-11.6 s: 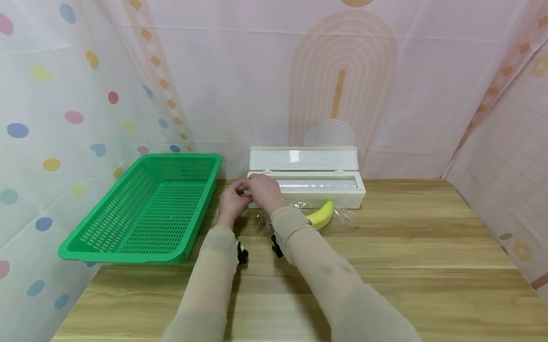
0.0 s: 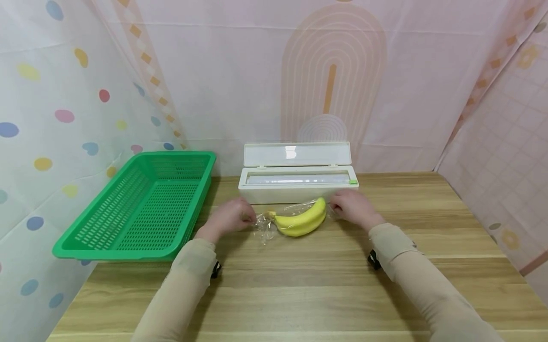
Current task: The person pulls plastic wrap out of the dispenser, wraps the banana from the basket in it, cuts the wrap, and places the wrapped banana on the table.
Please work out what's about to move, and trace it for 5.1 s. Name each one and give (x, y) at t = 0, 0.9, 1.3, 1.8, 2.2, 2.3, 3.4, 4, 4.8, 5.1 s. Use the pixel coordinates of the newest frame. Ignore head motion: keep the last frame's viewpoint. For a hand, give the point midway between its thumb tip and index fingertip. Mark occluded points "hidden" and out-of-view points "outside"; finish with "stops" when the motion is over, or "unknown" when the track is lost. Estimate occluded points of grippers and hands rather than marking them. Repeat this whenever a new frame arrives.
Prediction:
yellow banana bunch: (300, 223) (304, 223) (306, 223) (306, 227) (307, 229) (307, 230) (308, 232) (305, 232) (301, 237) (296, 241)
clear plastic wrap sheet: (295, 216) (300, 213) (303, 214) (304, 219) (304, 220) (304, 221) (305, 224) (304, 224) (309, 233) (304, 238)
left hand: (241, 224) (277, 220) (284, 225) (282, 225) (282, 226) (282, 227) (281, 228) (277, 225) (272, 233) (269, 237)
right hand: (324, 208) (308, 207) (306, 210) (306, 217) (306, 220) (307, 222) (307, 226) (304, 225) (306, 206) (304, 208)

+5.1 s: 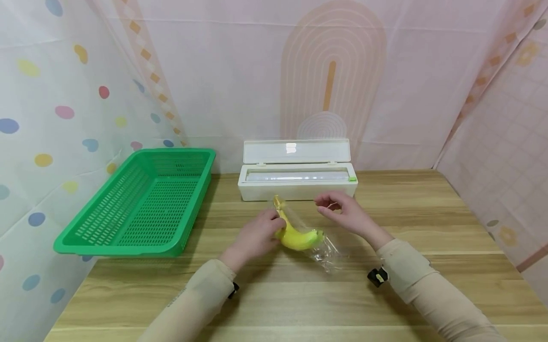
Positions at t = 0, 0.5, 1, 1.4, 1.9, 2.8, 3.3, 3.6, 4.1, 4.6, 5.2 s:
yellow banana bunch: (295, 237) (293, 239) (284, 241) (285, 242) (284, 243) (284, 245) stops
clear plastic wrap sheet: (303, 235) (299, 239) (282, 248) (283, 249) (283, 250) (283, 251) (285, 252) stops
left hand: (268, 234) (268, 234) (265, 227) (266, 224) (270, 216) (275, 219) (275, 221) (276, 220) (275, 214) (272, 210) (277, 209)
right hand: (304, 205) (298, 214) (287, 222) (284, 222) (282, 220) (281, 225) (282, 225) (282, 223) (285, 217) stops

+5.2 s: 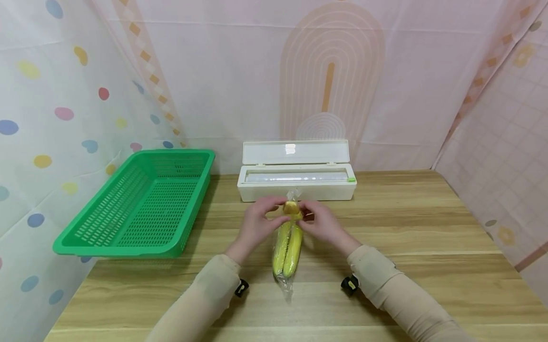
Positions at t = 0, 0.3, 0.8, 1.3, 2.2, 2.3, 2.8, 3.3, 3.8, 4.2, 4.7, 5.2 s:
right hand: (283, 215) (281, 215) (285, 213) (293, 197) (286, 214) (286, 213) (285, 209) (286, 210) (290, 215) (288, 219) stops

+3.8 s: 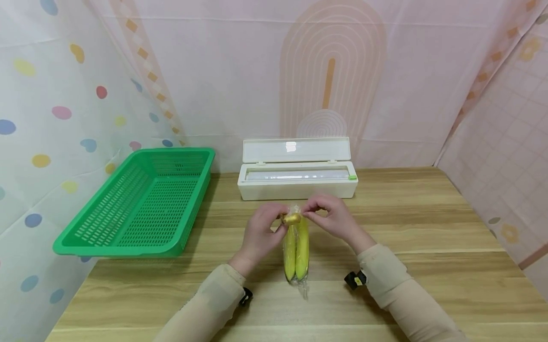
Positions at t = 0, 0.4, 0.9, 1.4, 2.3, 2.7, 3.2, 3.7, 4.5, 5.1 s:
right hand: (291, 214) (289, 218) (287, 219) (289, 222) (284, 218) (283, 216) (283, 213) (282, 203) (290, 196) (279, 210)

